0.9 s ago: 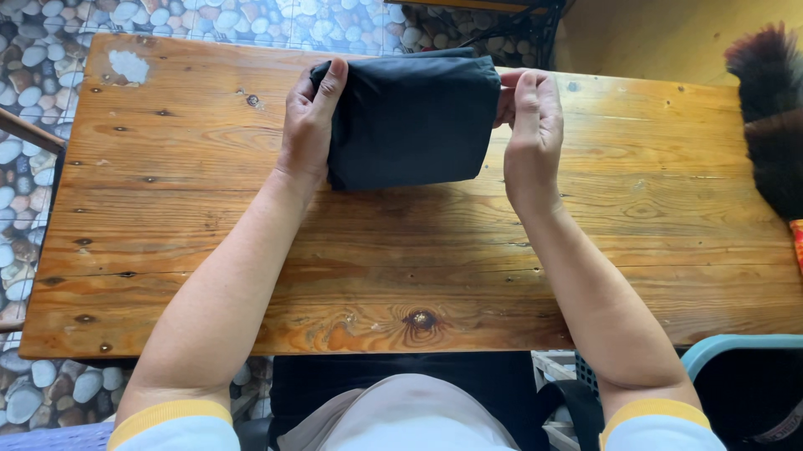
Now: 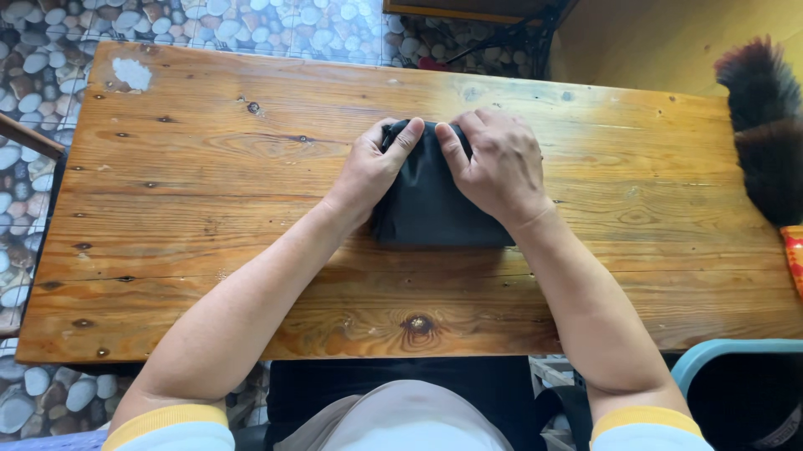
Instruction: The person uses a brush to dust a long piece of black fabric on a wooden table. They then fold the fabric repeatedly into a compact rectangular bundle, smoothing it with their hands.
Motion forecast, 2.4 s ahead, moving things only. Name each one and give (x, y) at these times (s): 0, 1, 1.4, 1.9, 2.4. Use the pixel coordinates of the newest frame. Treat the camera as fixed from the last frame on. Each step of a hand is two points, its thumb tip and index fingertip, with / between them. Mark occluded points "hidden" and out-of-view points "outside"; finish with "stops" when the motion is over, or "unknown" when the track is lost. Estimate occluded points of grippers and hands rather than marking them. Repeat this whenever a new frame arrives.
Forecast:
left hand: (418, 120)/(415, 138) (457, 176)/(411, 121) (458, 176)/(410, 120) (442, 161)/(409, 105) (425, 128)/(420, 126)
right hand: (435, 135)/(453, 128) (418, 127)/(444, 138) (418, 127)/(444, 140) (426, 123)/(450, 137) (443, 116)/(458, 123)

